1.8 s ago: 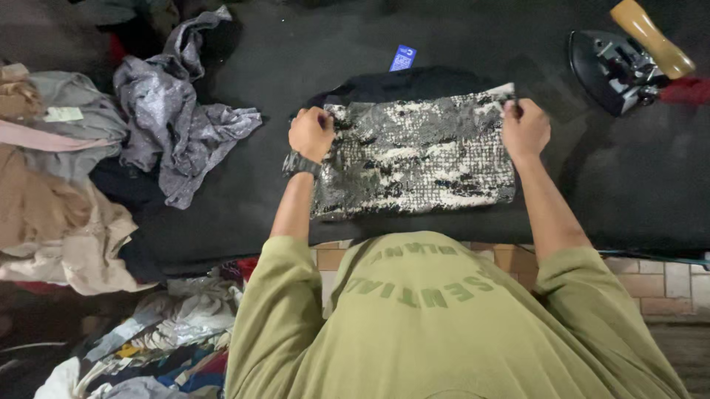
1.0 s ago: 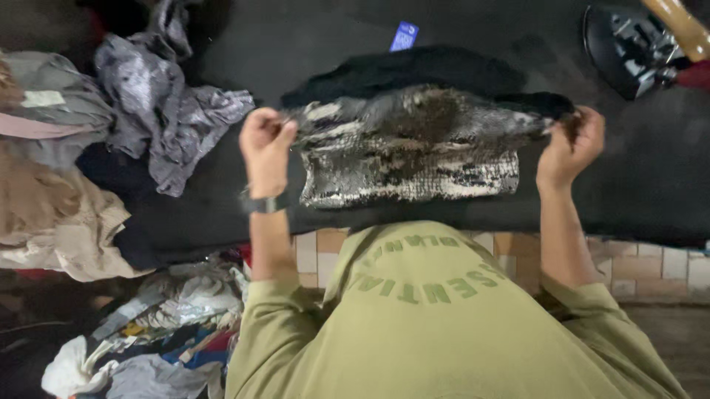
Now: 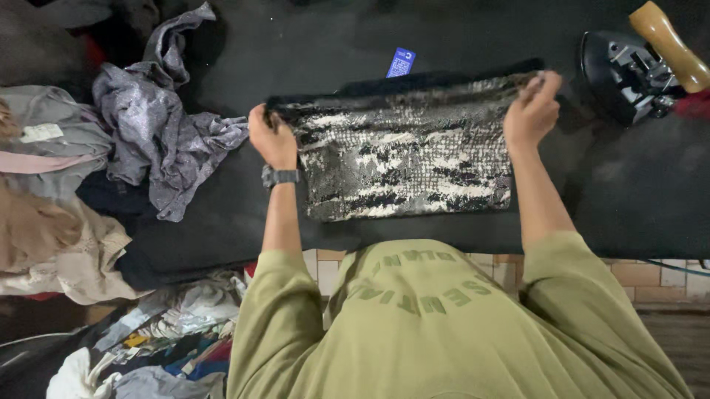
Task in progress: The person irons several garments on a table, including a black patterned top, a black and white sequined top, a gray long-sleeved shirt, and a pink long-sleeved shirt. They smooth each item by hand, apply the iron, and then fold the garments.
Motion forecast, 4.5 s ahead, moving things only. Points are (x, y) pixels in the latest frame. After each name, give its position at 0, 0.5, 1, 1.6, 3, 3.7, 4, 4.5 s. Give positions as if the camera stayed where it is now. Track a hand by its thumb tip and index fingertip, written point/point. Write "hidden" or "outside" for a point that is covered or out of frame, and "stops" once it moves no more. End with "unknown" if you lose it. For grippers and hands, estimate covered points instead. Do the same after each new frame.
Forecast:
black and white patterned top: (405, 150) (404, 146) (406, 144) (412, 130) (404, 151) (400, 146) (404, 153) (397, 157)
iron with wooden handle: (638, 72) (638, 72) (638, 72) (638, 72) (638, 72) (477, 145) (509, 83) (456, 92)
left hand: (275, 110)/(268, 100) (306, 175)/(299, 180) (306, 193)/(303, 195) (310, 194)/(307, 189) (305, 219)/(299, 203) (314, 83)/(297, 74) (294, 84)/(279, 69) (289, 76)/(281, 75)
right hand: (536, 77)/(538, 74) (504, 157)/(519, 155) (520, 172)/(530, 166) (510, 175)/(524, 163) (640, 90)/(680, 96) (496, 138)/(507, 122) (512, 88)/(531, 73) (473, 81)/(480, 60)

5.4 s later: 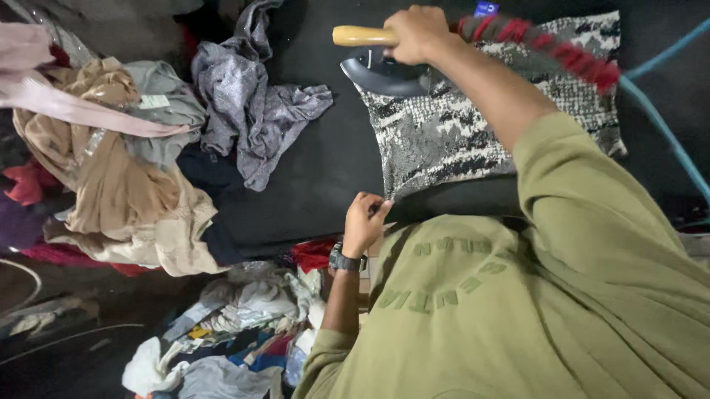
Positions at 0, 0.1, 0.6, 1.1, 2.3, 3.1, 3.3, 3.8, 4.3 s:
black and white patterned top: (472, 127) (472, 132) (489, 113) (489, 113) (489, 113) (483, 115) (475, 103) (500, 74) (509, 9)
iron with wooden handle: (388, 67) (384, 83) (395, 179) (459, 53) (591, 57) hidden hidden hidden hidden
left hand: (390, 199)/(383, 200) (388, 203)/(382, 203) (337, 175)/(333, 177) (427, 164)/(409, 129) (416, 169)/(397, 139) (391, 183)/(381, 192) (387, 179)/(378, 183) (414, 91)/(402, 94) (423, 117)/(430, 93)
right hand: (383, 64)/(384, 41) (380, 82)/(383, 54) (404, 201)/(402, 172) (443, 64)/(471, 19) (576, 82)/(604, 57) (560, 117)/(581, 79) (524, 135)/(539, 95) (410, 46)/(394, 50) outside

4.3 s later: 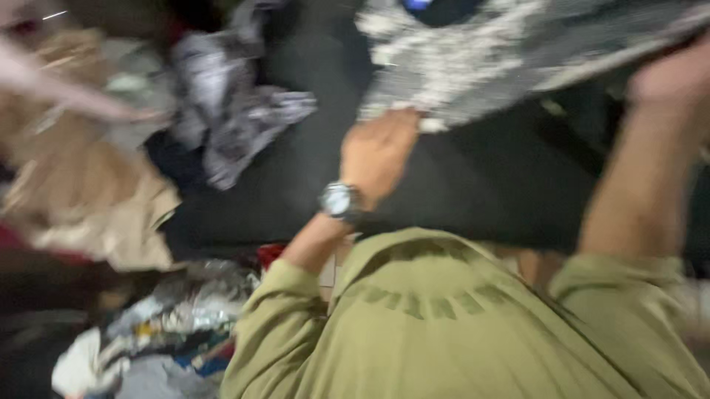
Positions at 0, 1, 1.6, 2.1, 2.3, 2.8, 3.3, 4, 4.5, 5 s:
black and white patterned top: (488, 55) (466, 132) (462, 135) (461, 137) (455, 137) (447, 147) (462, 155) (454, 138) stops
iron with wooden handle: hidden (707, 139) (568, 124) (542, 145) (532, 153) (486, 127) (439, 104) (376, 179) (427, 134) (458, 209)
left hand: (399, 143)/(408, 121) (407, 188)/(402, 151) (374, 200)/(366, 199) (367, 200)/(359, 194) (370, 201)/(362, 199) (368, 201)/(360, 199) (369, 200)/(362, 197) (348, 217)/(344, 217) (408, 187)/(396, 153) (403, 202)/(393, 162)
right hand: outside (583, 136)/(619, 114) (581, 116)/(603, 99) unknown

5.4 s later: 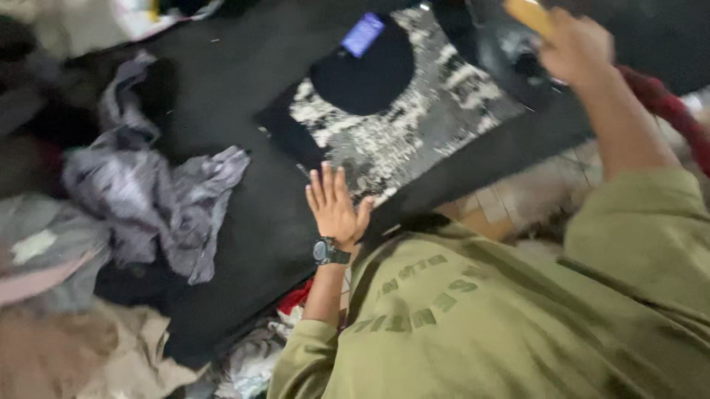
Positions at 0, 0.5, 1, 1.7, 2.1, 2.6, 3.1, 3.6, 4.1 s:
black and white patterned top: (388, 116) (388, 116) (381, 110) (392, 102) (427, 68) outside outside hidden hidden
iron with wooden handle: (524, 50) hidden hidden hidden hidden (545, 17) stops
sparkly gray long-sleeved shirt: (150, 194) (150, 194) (150, 194) (150, 194) (150, 194) (150, 194) (150, 194) (150, 194) (125, 184)
left hand: (371, 196)/(340, 166) (360, 183)/(326, 156) (342, 162)/(301, 162) (332, 153)/(326, 159) (214, 60)/(226, 62) outside outside (56, 253)/(7, 281) (166, 186)/(161, 190)
right hand: (535, 39)/(555, 21) (449, 70)/(461, 58) (456, 65)/(465, 54) (470, 44)/(463, 43) outside outside outside (380, 134)/(389, 120) (359, 177)/(360, 166)

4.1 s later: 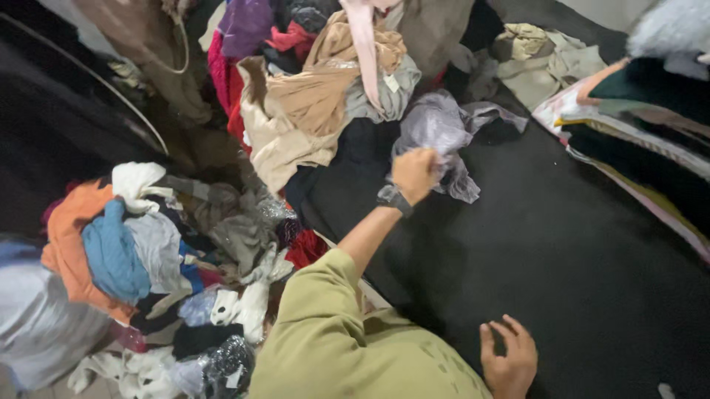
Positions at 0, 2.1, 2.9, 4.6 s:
sparkly gray long-sleeved shirt: (436, 139) (476, 225) (515, 319) (556, 362)
right hand: (488, 324)/(499, 323) outside (623, 395)/outside outside

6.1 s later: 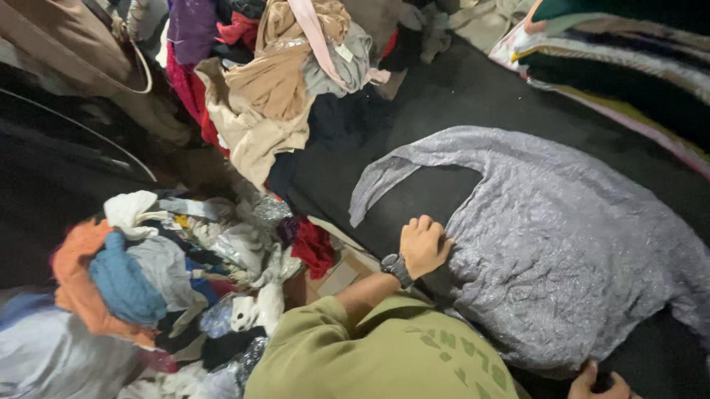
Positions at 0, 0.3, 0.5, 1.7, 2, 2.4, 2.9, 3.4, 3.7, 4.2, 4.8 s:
sparkly gray long-sleeved shirt: (560, 244) (557, 242) (543, 258) (535, 254) (518, 266) (535, 267) (532, 279) (529, 262) (533, 257) (552, 262) (520, 279)
left hand: (453, 243)/(441, 233) (461, 237)/(452, 232) (424, 235)/(412, 223) (414, 220)/(413, 225) (397, 238)/(390, 235) (433, 243)/(431, 233) (510, 183)/(507, 173) (551, 189)/(544, 185) (556, 178)/(551, 170) (520, 200)/(512, 176) (480, 213)/(478, 198)
right hand: (591, 349)/(603, 352) (596, 347)/(605, 344) (596, 362)/(607, 363) (579, 374)/(590, 385) (596, 397)/outside (587, 379)/(600, 387) (639, 265)/(647, 267) (599, 232)/(606, 237) (614, 211)/(620, 215) (676, 291)/(691, 302) outside

